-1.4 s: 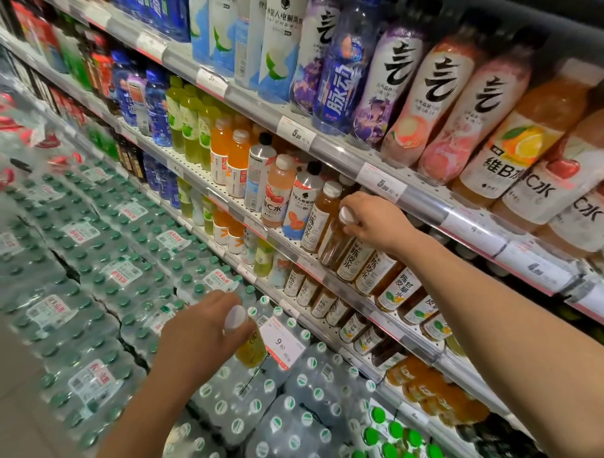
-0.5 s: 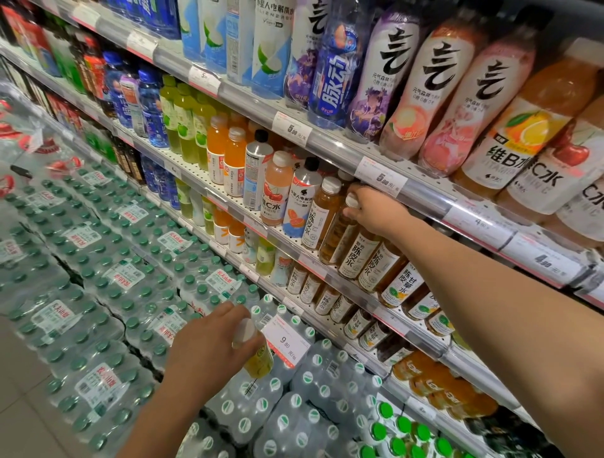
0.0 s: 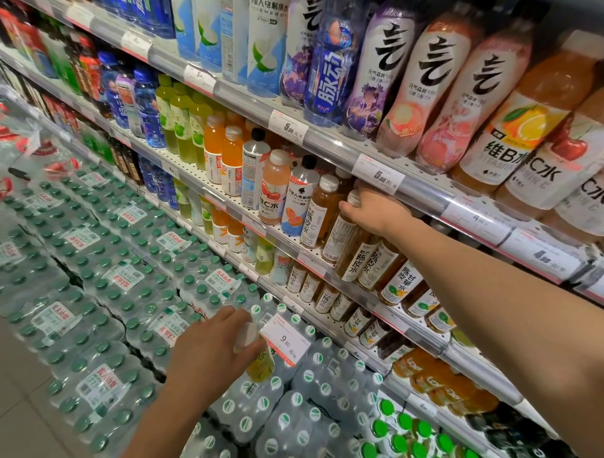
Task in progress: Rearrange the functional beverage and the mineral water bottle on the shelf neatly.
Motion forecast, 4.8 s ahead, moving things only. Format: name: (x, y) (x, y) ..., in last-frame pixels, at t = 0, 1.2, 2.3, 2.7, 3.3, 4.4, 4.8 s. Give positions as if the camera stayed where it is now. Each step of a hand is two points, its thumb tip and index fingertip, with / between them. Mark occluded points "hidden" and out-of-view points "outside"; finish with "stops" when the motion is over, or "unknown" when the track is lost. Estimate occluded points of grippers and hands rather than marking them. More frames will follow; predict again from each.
amber tangerine-peel tea bottle: (342, 230) (342, 227) (339, 227) (338, 229) (362, 238) stops
yellow juice bottle with white cap: (257, 357) (264, 353) (263, 362) (268, 363) (353, 332) (477, 388) (480, 399)
left hand: (266, 337)/(251, 327) (272, 336)/(259, 325) (271, 345)/(260, 332) (277, 344)/(265, 334) (366, 319)/(346, 308) (393, 222)/(365, 202) (388, 221)/(364, 218)
right hand: (340, 203)/(351, 200) (352, 204)/(347, 193) (345, 206)/(346, 192) (346, 210)/(344, 186) (325, 356)/(339, 305) (443, 393)/(480, 362) (450, 403)/(477, 363)

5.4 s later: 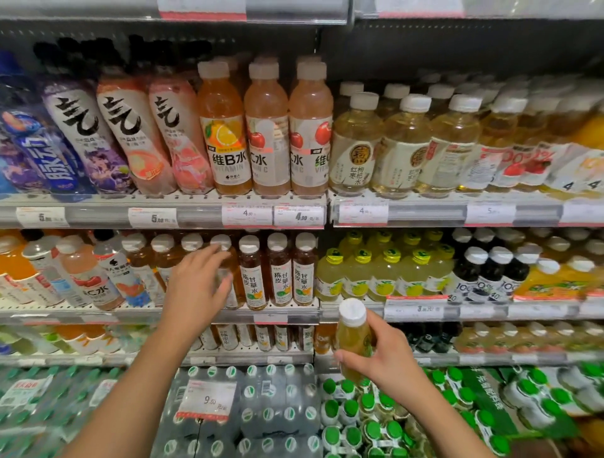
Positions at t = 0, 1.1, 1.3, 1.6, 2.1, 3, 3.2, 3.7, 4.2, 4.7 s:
yellow juice bottle with white cap: (353, 340) outside outside outside outside stops
left hand: (230, 275)/(225, 254) outside outside outside outside outside outside outside outside outside
right hand: (332, 357)/(344, 319) outside outside outside outside outside outside outside outside outside

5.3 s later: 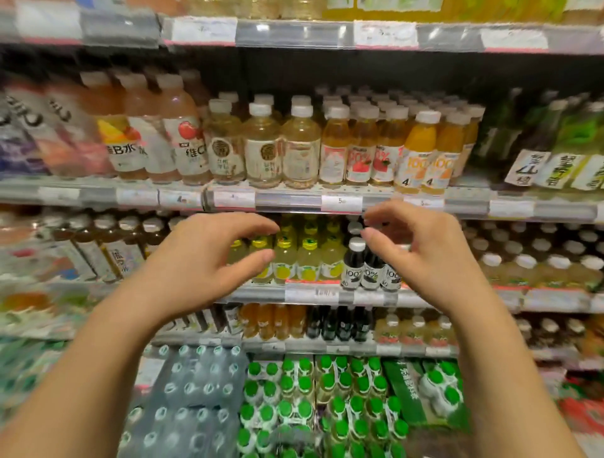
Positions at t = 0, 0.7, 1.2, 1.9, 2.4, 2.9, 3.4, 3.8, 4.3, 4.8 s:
green plum drink bottle: hidden (83, 312) (83, 312) (83, 312) (83, 312) (83, 312) (83, 312) (79, 311) (61, 312) (26, 319)
left hand: (275, 251)/(280, 229) (102, 397)/(126, 368) (64, 382)/(80, 357) outside/(2, 371) outside outside outside/(1, 310) (8, 348)/(24, 324) outside/(2, 317) outside
right hand: (366, 231)/(365, 221) (168, 377)/(184, 358) (137, 348)/(145, 334) (54, 382)/(83, 363) outside/(11, 426) (8, 393)/(26, 379) (57, 323)/(74, 298) (60, 304)/(76, 310) (44, 319)/(49, 308) (12, 330)/(16, 318)

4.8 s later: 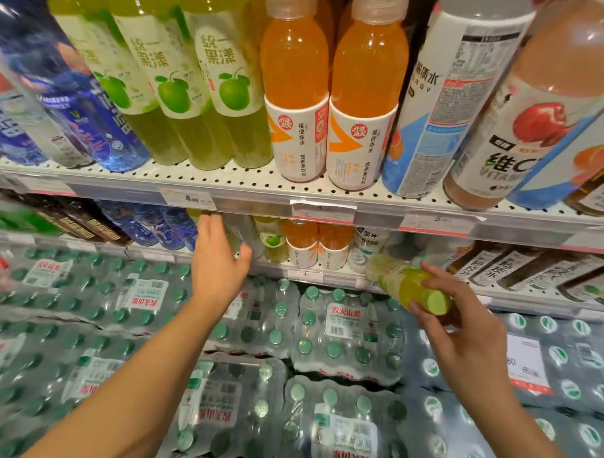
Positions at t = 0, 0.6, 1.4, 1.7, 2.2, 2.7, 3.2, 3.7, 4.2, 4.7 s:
green plum drink bottle: (406, 283) (400, 303) (272, 280) (230, 252) (238, 238) (234, 236) (233, 233) (241, 234) stops
clear water bottle with white cap: (243, 233) (240, 236) (158, 323) (135, 348) (131, 346) (149, 327) (158, 326) (172, 325) (292, 314) (411, 303)
left hand: (244, 245)/(227, 228) (244, 227)/(227, 224) (142, 315)/(116, 296) (125, 351)/(90, 330) (121, 349)/(80, 332) (143, 327)/(115, 306) (154, 324)/(123, 302) (174, 322)/(144, 296) (307, 324)/(284, 279) (394, 283)/(391, 227)
right hand: (414, 310)/(424, 289) (410, 330)/(421, 310) (275, 292)/(281, 275) (224, 261)/(226, 249) (226, 236)/(232, 225) (216, 224)/(236, 239) (220, 223)/(235, 239) (228, 287)/(221, 260) (284, 355)/(301, 289) (388, 330)/(418, 286)

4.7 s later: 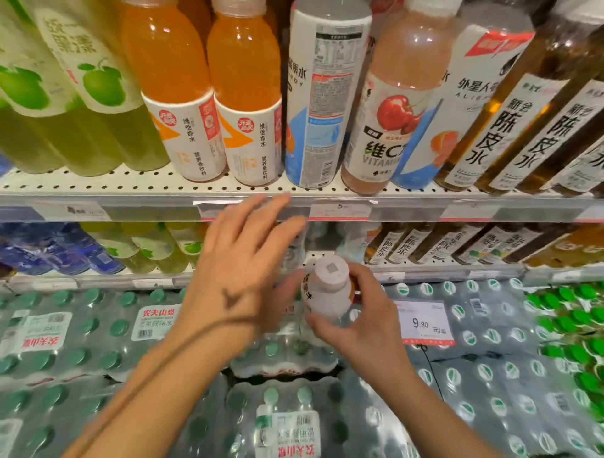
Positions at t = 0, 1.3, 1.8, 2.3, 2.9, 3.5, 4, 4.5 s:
clear water bottle with white cap: (329, 288) (325, 243) stops
left hand: (303, 271)/(295, 218) (263, 246)/(280, 202) (268, 247)/(280, 204) (258, 266)/(272, 226) (309, 235)/(296, 249) (302, 231)/(291, 236) (309, 304)/(312, 277) (447, 170)/(437, 126)
right hand: (308, 316)/(330, 270) (317, 257)/(341, 240) (331, 235)/(345, 233) (374, 240)/(388, 235) (357, 236)/(372, 248) (356, 256)/(376, 256) (390, 282)/(386, 245) outside

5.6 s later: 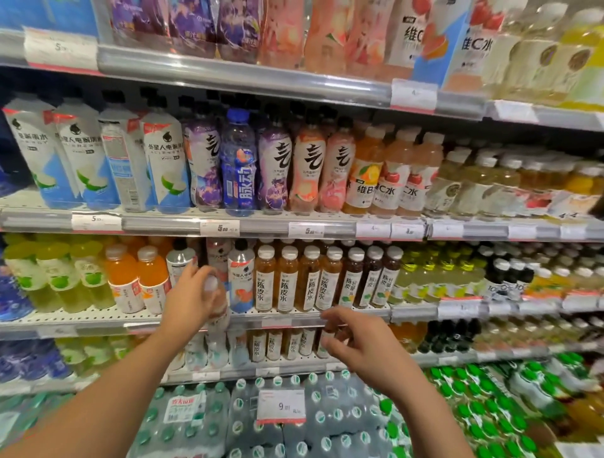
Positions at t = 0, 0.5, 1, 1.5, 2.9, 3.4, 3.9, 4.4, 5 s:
pink cherry vitamin C water bottle: (216, 302) (235, 289) (320, 175) (337, 150) (364, 131) (450, 30) outside (460, 11) (432, 34)
blue-white grapefruit electrolyte bottle: (444, 40) (444, 40) (444, 40) (444, 40) (516, 8) (457, 153) (453, 153) (455, 154) (448, 156)
left hand: (220, 292)/(217, 275) (240, 265)/(244, 231) (347, 107)/(346, 74) (365, 89)/(367, 65) (412, 55)/(413, 25) outside outside outside outside
right hand: (321, 337)/(319, 315) (312, 338)/(307, 310) (409, 203)/(409, 161) (473, 55)/outside outside (471, 105)/(490, 63) (466, 103)/(488, 64) (466, 103)/(492, 61) (465, 100)/(485, 59)

